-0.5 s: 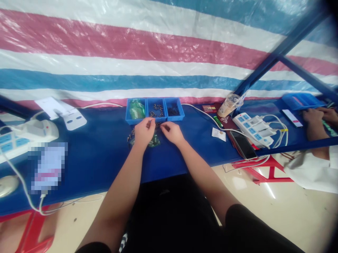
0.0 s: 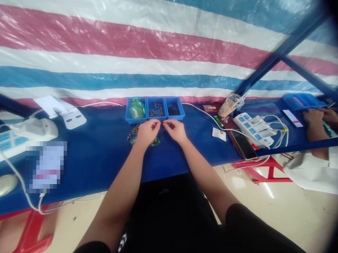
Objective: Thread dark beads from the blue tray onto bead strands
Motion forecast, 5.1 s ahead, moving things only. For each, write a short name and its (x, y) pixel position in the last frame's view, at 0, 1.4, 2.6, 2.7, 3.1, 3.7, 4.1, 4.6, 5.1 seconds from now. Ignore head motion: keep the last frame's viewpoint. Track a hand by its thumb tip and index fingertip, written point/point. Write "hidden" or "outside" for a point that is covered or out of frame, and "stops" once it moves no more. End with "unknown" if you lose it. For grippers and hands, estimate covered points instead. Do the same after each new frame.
right hand: (164, 125)/(163, 122) (164, 124)/(164, 121) (165, 124)/(164, 121) (165, 124)/(164, 121) (164, 124)/(164, 122) (165, 122)/(164, 123) (166, 121)/(164, 122) (165, 122)/(165, 120) (176, 115)/(176, 113)

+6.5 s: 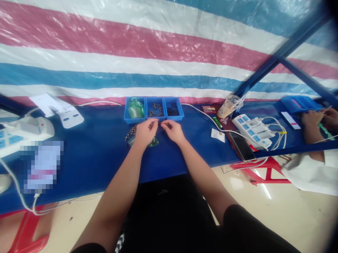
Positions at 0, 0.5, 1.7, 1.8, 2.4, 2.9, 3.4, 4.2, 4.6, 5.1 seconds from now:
right hand: (162, 125)/(161, 125) (162, 122)/(161, 121) (161, 123)/(161, 122) (161, 123)/(161, 121) (160, 120)/(159, 119) (160, 120)/(159, 116) (159, 121)/(160, 116) (159, 121)/(159, 118) (154, 119)/(154, 118) (157, 118)/(158, 116)

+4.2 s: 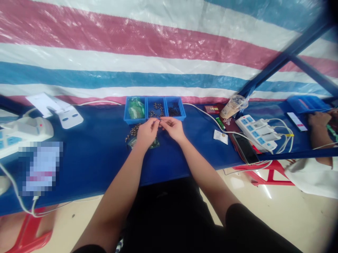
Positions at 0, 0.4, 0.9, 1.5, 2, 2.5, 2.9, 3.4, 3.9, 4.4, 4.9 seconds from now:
right hand: (160, 122)/(160, 119) (155, 120)/(155, 119) (158, 118)/(159, 117) (156, 128)/(156, 129) (157, 130)/(156, 131) (161, 131)/(158, 132) (160, 131)/(158, 132) (159, 132)/(158, 132) (160, 131)/(159, 131) (161, 129)/(159, 130) (160, 122)/(159, 121)

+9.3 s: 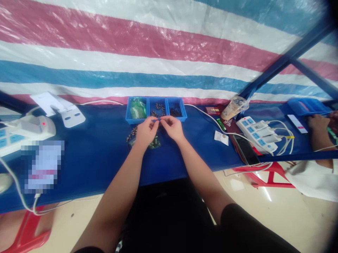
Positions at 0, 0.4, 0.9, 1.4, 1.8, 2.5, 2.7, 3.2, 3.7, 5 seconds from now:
right hand: (161, 120)/(160, 119) (161, 120)/(160, 119) (161, 120)/(160, 119) (161, 120)/(161, 119) (161, 120)/(160, 119) (161, 120)/(160, 120) (161, 120)/(160, 120) (178, 110)/(175, 109) (164, 124)/(161, 123) (159, 120)/(159, 120)

